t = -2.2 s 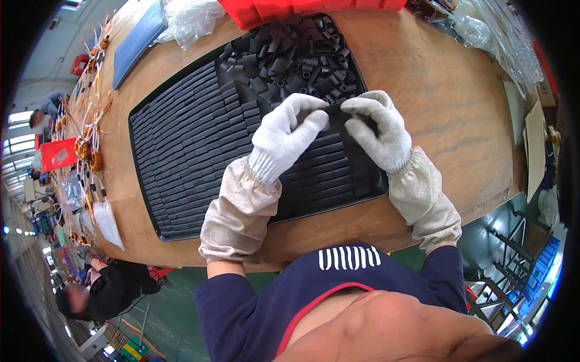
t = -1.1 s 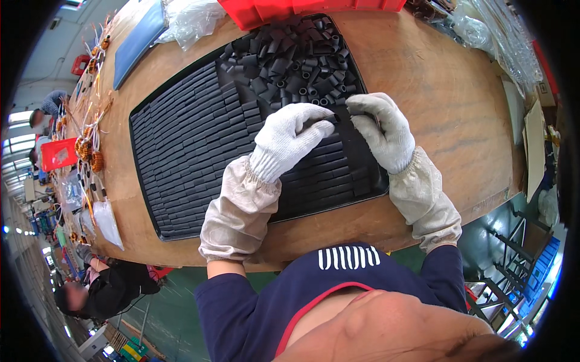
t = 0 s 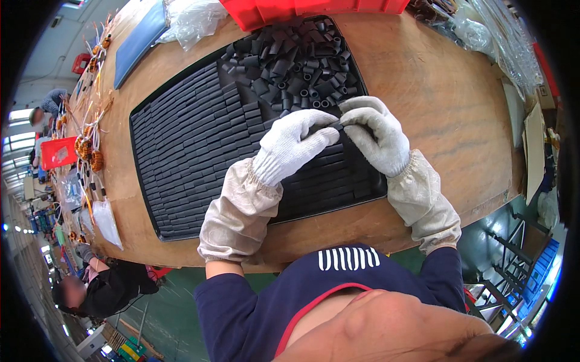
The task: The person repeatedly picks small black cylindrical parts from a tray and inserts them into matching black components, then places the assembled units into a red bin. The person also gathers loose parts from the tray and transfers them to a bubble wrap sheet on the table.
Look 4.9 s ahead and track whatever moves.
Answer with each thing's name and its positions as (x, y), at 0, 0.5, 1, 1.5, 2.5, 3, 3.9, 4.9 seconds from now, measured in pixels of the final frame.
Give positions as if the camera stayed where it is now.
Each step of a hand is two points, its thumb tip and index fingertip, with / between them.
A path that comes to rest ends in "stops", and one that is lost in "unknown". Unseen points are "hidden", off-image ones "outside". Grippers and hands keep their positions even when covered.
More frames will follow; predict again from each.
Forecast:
small black cylindrical sleeve: (333, 125) (306, 115) (307, 116) (307, 116) (307, 116) hidden hidden hidden
small black cylindrical sleeve: hidden hidden hidden hidden (361, 91) (366, 95) (345, 126) (346, 126)
left hand: (333, 136)/(333, 122) (298, 125)/(297, 111) (291, 126)/(287, 116) (283, 115)/(275, 108) (289, 117)/(276, 111) (307, 109)/(300, 105) (330, 129)/(331, 117) (329, 135)/(332, 113)
right hand: (347, 130)/(346, 120) (352, 120)/(346, 105) (351, 122)/(344, 112) (349, 121)/(345, 113) (364, 101)/(365, 77) (371, 104)/(366, 85) (345, 136)/(342, 114) (347, 136)/(340, 119)

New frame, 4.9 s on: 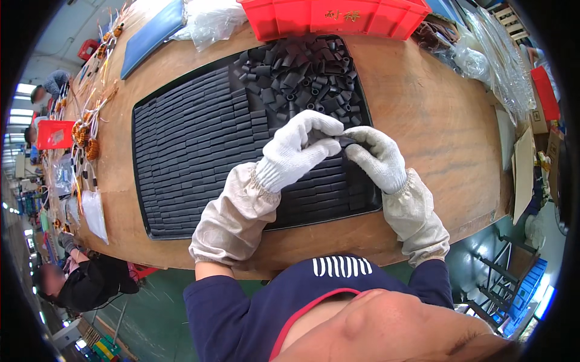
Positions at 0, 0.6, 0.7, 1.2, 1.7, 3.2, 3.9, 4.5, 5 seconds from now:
small black cylindrical sleeve: (347, 141) (345, 150) (345, 149) (361, 163) (353, 175) hidden hidden hidden hidden
small black cylindrical sleeve: hidden hidden hidden hidden hidden (328, 107) (345, 137) stops
left hand: (332, 147)/(336, 128) (339, 152)/(345, 120) (337, 153)/(344, 121) (336, 142)/(337, 112) (332, 138)/(338, 120) (323, 115)/(328, 103) (347, 148)/(345, 131) (339, 141)/(341, 129) (342, 145)/(341, 133)
right hand: (347, 150)/(342, 134) (346, 157)/(342, 138) (345, 157)/(341, 138) (369, 171)/(364, 156) (363, 180)/(357, 175) (357, 127)/(349, 116) (361, 140)/(355, 133) (355, 142)/(359, 128) (358, 141)/(355, 134)

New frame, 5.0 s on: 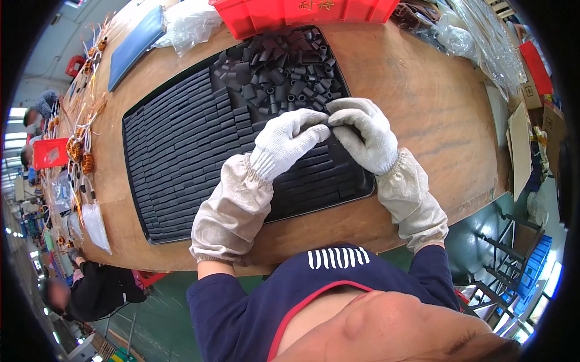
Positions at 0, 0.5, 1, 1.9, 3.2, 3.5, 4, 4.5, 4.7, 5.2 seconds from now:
small black cylindrical sleeve: (325, 123) (358, 177) (359, 182) (355, 184) (359, 184) (359, 184) (359, 184) (359, 184) (359, 184) hidden
small black cylindrical sleeve: hidden hidden hidden hidden hidden hidden hidden (333, 111) (336, 109) (343, 120)
left hand: (325, 132)/(324, 120) (347, 182)/(359, 169) (349, 187)/(358, 175) (347, 186)/(358, 178) (276, 102)/(273, 87) (280, 106)/(273, 88) (275, 96)/(268, 92) (272, 104)/(284, 90) (270, 97)/(277, 86) (308, 127)/(317, 100)
right hand: (341, 127)/(337, 120) (348, 97)/(343, 91) (347, 96)/(343, 87) (345, 96)/(342, 89) (344, 102)/(345, 92) (336, 119)/(333, 108) (335, 119)/(334, 108) (336, 119)/(336, 106) (338, 114)/(339, 105) (342, 128)/(344, 114)

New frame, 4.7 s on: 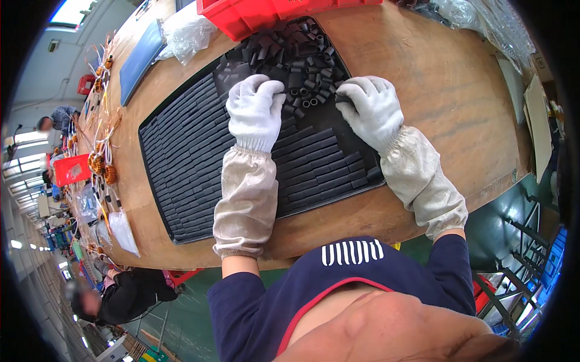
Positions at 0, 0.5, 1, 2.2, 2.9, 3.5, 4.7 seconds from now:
small black cylindrical sleeve: hidden (314, 111) (331, 122) (331, 119) (370, 163) (374, 170) hidden
small black cylindrical sleeve: (342, 99) (347, 110) (337, 126) (341, 111) hidden hidden hidden
left hand: (274, 95)/(279, 83) (313, 120)/(320, 92) (325, 120)/(334, 104) (327, 126)/(330, 114) (366, 166)/(368, 153) (367, 176)/(378, 166) (281, 85)/(279, 78)
right hand: (344, 104)/(343, 94) (347, 118)/(347, 104) (348, 120)/(338, 113) (345, 115)/(345, 102) (367, 87)/(358, 76) (362, 90)/(355, 79) (345, 96)/(343, 83)

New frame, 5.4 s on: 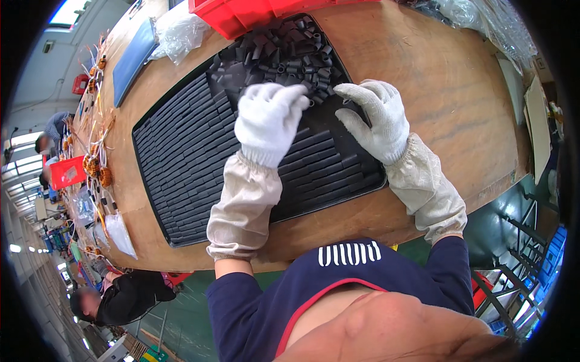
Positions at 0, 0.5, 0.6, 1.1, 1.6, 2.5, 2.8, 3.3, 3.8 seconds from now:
small black cylindrical sleeve: hidden (331, 122) (332, 121) (332, 123) (335, 126) (352, 150) hidden hidden hidden
left hand: (300, 99)/(303, 89) (331, 132)/(332, 121) (330, 131)/(331, 120) (332, 136)/(331, 125) (334, 136)/(335, 125) (352, 156)/(352, 137) (343, 137)/(345, 117) (331, 141)/(342, 130) (331, 135)/(337, 125)
right hand: (344, 108)/(340, 94) (342, 122)/(337, 111) (341, 122)/(345, 102) (339, 126)/(338, 110) (342, 128)/(338, 114) (368, 98)/(348, 80) (346, 130)/(345, 78) (362, 103)/(338, 78) (361, 116)/(337, 84)

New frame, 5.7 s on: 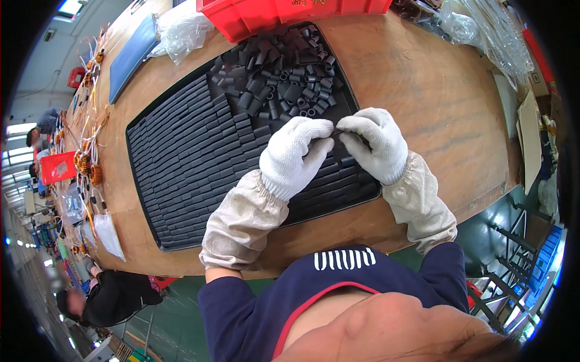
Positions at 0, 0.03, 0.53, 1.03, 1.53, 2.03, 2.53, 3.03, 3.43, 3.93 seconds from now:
small black cylindrical sleeve: (333, 133) (334, 133) (331, 137) (331, 134) (332, 138) (349, 152) hidden hidden hidden hidden
small black cylindrical sleeve: hidden hidden hidden (350, 125) (340, 136) hidden hidden hidden hidden hidden
left hand: (328, 143)/(328, 125) (329, 144)/(329, 125) (334, 152)/(335, 128) (328, 148)/(328, 125) (331, 150)/(331, 130) (342, 159)/(350, 138) (341, 163)/(357, 156) (294, 114)/(298, 94) (291, 113)/(295, 105) (289, 110)/(290, 95)
right hand: (346, 136)/(342, 125) (346, 137)/(343, 126) (346, 151)/(341, 142) (350, 135)/(355, 119) (345, 141)/(341, 131) (367, 113)/(358, 107) (358, 110)/(355, 102) (342, 122)/(333, 107) (346, 117)/(353, 112) (341, 124)/(338, 112)

